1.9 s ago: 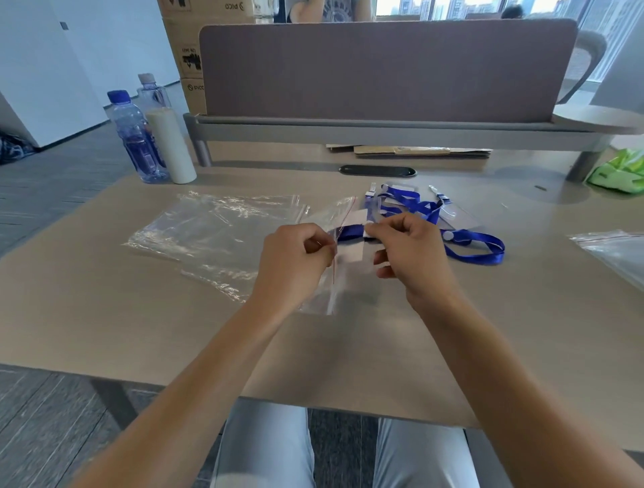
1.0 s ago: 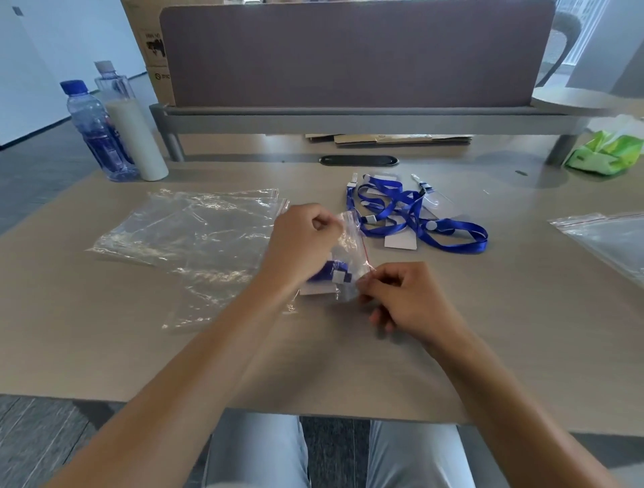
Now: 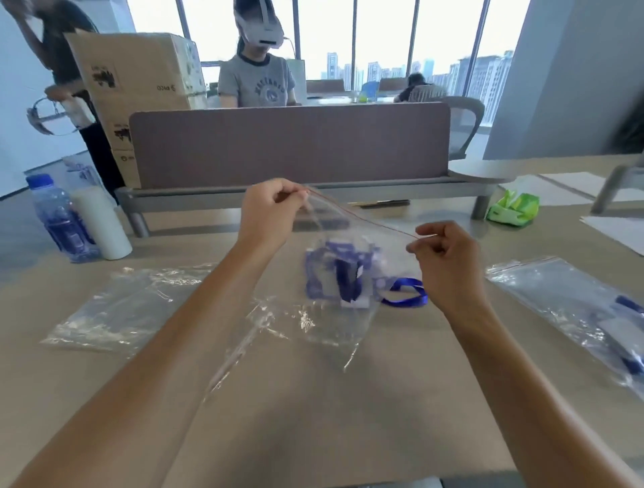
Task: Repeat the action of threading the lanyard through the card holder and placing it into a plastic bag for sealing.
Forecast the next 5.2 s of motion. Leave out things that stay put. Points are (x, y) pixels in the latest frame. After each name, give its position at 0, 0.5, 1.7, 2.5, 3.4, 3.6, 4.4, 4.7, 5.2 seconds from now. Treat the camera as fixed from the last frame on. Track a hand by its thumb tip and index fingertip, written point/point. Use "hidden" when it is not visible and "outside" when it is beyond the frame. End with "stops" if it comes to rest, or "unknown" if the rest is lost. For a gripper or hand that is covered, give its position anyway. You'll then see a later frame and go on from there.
clear zip bag: (317, 282) (360, 258) (392, 282) (380, 287) (399, 278) (415, 272) (456, 261) (483, 267) (636, 270)
card holder wrapped in blue lanyard: (347, 277) (343, 307) (385, 334) (383, 334) (397, 338) (411, 324) (449, 310) (476, 317) (592, 334)
left hand: (302, 191)/(309, 197) (382, 149)/(387, 146) (408, 180)/(412, 186) (394, 187)/(395, 190) (405, 170)/(405, 175) (410, 164)/(411, 169) (457, 150)/(455, 151) (491, 156)/(489, 156) (628, 151)/(629, 142)
right hand: (419, 246)/(416, 233) (399, 159)/(402, 156) (427, 193)/(431, 200) (419, 202)/(423, 206) (492, 213)/(495, 215) (521, 213)/(524, 215) (600, 203)/(614, 208) outside outside

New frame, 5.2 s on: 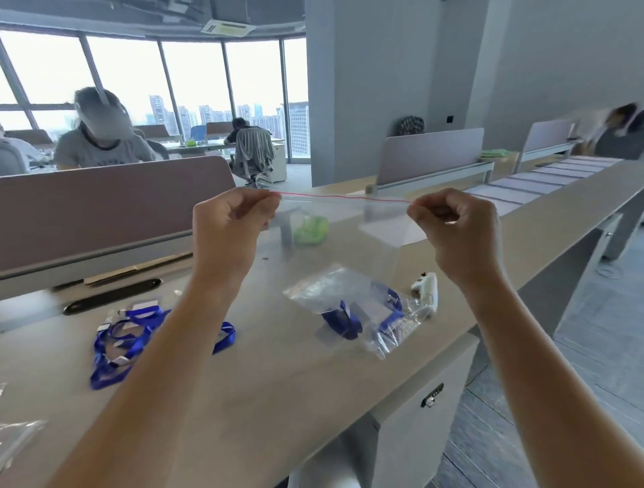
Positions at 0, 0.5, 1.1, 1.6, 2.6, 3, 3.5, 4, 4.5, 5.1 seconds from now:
clear zip bag: (337, 272) (389, 274) (351, 310) (352, 301) stops
card holder wrapped in blue lanyard: (343, 322) (420, 312) (390, 331) (391, 298) stops
clear card holder with white card: hidden (198, 313) (198, 313) (198, 313) (207, 292) (178, 314) (146, 321) (141, 320) (166, 333) (173, 336)
blue lanyard: (221, 337) (221, 337) (221, 337) (221, 337) (221, 337) (221, 337) (198, 344) (202, 349) (196, 340) (177, 346)
left hand: (276, 200)/(276, 193) (317, 218)/(318, 216) (291, 289)/(283, 275) (195, 328)/(189, 317) (165, 345)/(170, 335) (145, 319)/(138, 309) (122, 324)/(121, 320) (116, 332)/(112, 317) (139, 334)/(137, 330) (154, 335)/(151, 331)
right hand: (413, 207)/(413, 208) (427, 192)/(423, 195) (329, 274)/(340, 254) (242, 316)/(246, 310) (229, 294)/(228, 286) (205, 304)/(199, 297) (197, 332)/(189, 332) (193, 335)/(193, 334) (204, 301)/(197, 297) (180, 313)/(173, 316)

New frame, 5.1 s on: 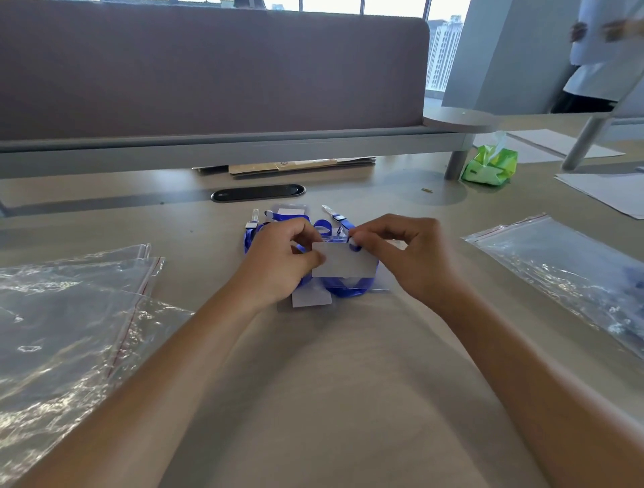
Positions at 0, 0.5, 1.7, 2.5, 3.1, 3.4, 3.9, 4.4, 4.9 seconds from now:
clear card holder with white card: (345, 262) (343, 261) (338, 257) (304, 183) (335, 203) (338, 228) (327, 192) (300, 176) (328, 216)
blue lanyard: (350, 277) (348, 279) (343, 282) (327, 238) (380, 194) (363, 192) (336, 197) (316, 202) (337, 219)
left hand: (321, 253)/(322, 246) (320, 252)/(323, 241) (350, 243)/(347, 235) (306, 162)/(303, 159) (321, 197)/(329, 192) (327, 219)/(341, 212) (315, 176)/(324, 162) (287, 161)/(292, 154) (323, 198)/(324, 194)
right hand: (362, 234)/(353, 235) (361, 245)/(354, 242) (358, 239)/(353, 232) (334, 232)/(312, 243) (355, 174)/(351, 183) (359, 174)/(357, 179) (363, 225)/(353, 238) (357, 250)/(347, 257) (363, 219)/(351, 211)

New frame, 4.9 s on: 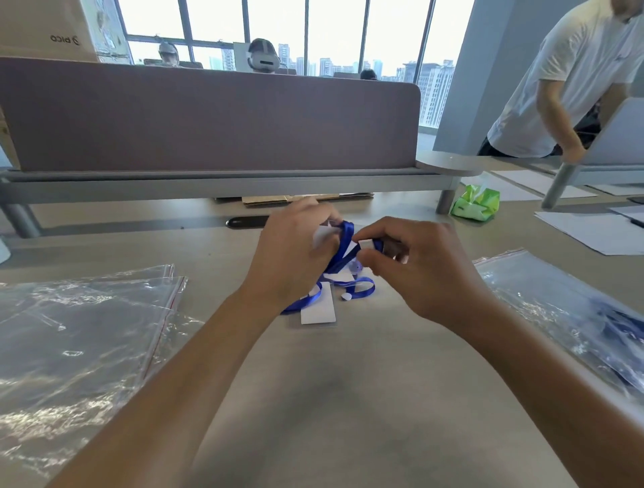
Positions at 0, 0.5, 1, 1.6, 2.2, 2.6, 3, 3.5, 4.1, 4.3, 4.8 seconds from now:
clear zip bag: (70, 387) (70, 387) (70, 387) (70, 387) (70, 387) (40, 391) (44, 394) (34, 369) (72, 367) (73, 369) (88, 376)
clear card holder with white card: (336, 247) (346, 258) (339, 262) (335, 258) (230, 296) (232, 315) (235, 319) (235, 296) (233, 312) (216, 327) (191, 342)
blue lanyard: (344, 250) (346, 257) (340, 265) (339, 260) (231, 298) (230, 313) (235, 317) (235, 303) (235, 313) (224, 320) (197, 337)
left hand: (333, 233)/(334, 228) (344, 245)/(347, 240) (339, 248)/(340, 243) (339, 246)/(336, 235) (147, 336)/(136, 309) (174, 381)/(143, 366) (168, 397)/(152, 393) (146, 334)/(152, 337) (208, 326)/(215, 327) (208, 321)/(212, 324) (196, 296)/(199, 302)
right hand: (366, 251)/(356, 244) (366, 242)/(363, 240) (357, 235)/(370, 227) (353, 251)/(346, 244) (231, 276)/(235, 273) (234, 295)/(236, 293) (241, 295)/(244, 291) (255, 278)/(255, 281) (244, 295)/(251, 294) (236, 313)/(230, 320) (215, 356)/(227, 355)

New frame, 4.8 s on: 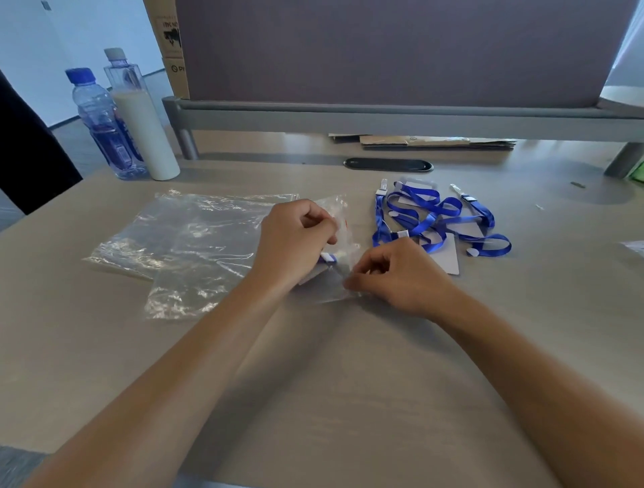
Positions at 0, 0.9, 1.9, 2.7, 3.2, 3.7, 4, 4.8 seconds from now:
clear zip bag: (252, 267) (325, 238) (451, 168) (457, 182) (457, 182) (453, 182) (453, 181) (437, 163)
clear card holder with white card: (322, 262) (341, 238) (438, 202) (444, 213) (444, 215) (442, 215) (442, 216) (431, 209)
blue lanyard: (327, 259) (346, 240) (447, 202) (453, 214) (454, 216) (453, 217) (453, 218) (441, 210)
left hand: (330, 221)/(332, 227) (309, 142)/(318, 149) (446, 72)/(454, 78) (466, 81)/(473, 87) (463, 73)/(466, 82) (461, 70)/(465, 80) (441, 61)/(443, 71) (382, 36)/(388, 41)
right hand: (341, 279)/(350, 281) (419, 207)/(406, 204) (486, 59)/(491, 40) (481, 84)/(481, 89) (482, 88)/(485, 97) (486, 91)/(486, 98) (493, 89)/(493, 93) (540, 81)/(540, 85)

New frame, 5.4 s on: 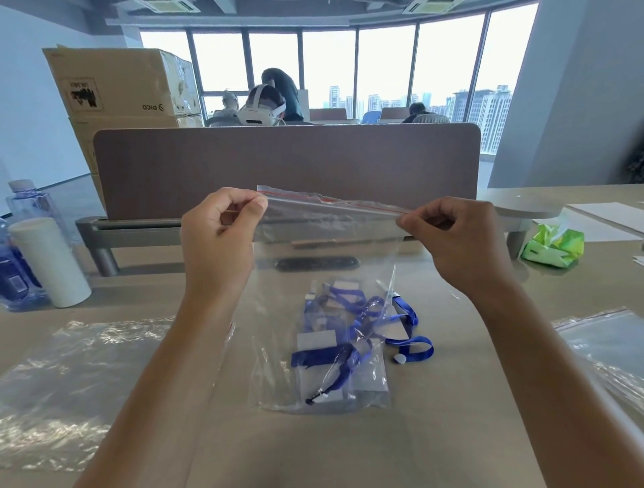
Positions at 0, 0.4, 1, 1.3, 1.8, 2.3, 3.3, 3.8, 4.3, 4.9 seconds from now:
clear zip bag: (324, 302) (327, 299) (605, 326) outside outside outside stops
clear card holder with white card: (318, 362) (324, 363) outside outside outside outside hidden hidden hidden hidden
blue lanyard: (328, 360) (332, 363) outside outside outside outside hidden hidden hidden hidden
clear card holder with white card: (369, 369) (369, 369) (369, 369) (369, 369) (369, 369) (369, 369) (369, 369) (377, 361) (419, 359) (353, 331)
blue lanyard: hidden hidden (355, 358) (355, 358) (355, 358) (355, 358) (345, 358) (356, 361) (350, 365) (342, 380)
left hand: (259, 198)/(266, 201) (258, 196)/(266, 198) (495, 168)/(501, 170) outside (599, 294)/(600, 296) (521, 304)/(514, 299) (369, 377)/(363, 343) (369, 374)/(363, 339) (361, 346)/(340, 321) (310, 337)/(315, 332)
right hand: (404, 213)/(407, 221) (411, 207)/(411, 216) outside outside outside (629, 315)/(627, 300) (390, 350)/(391, 347) (392, 354)/(389, 354) (428, 329)/(426, 331) (426, 335)/(415, 339)

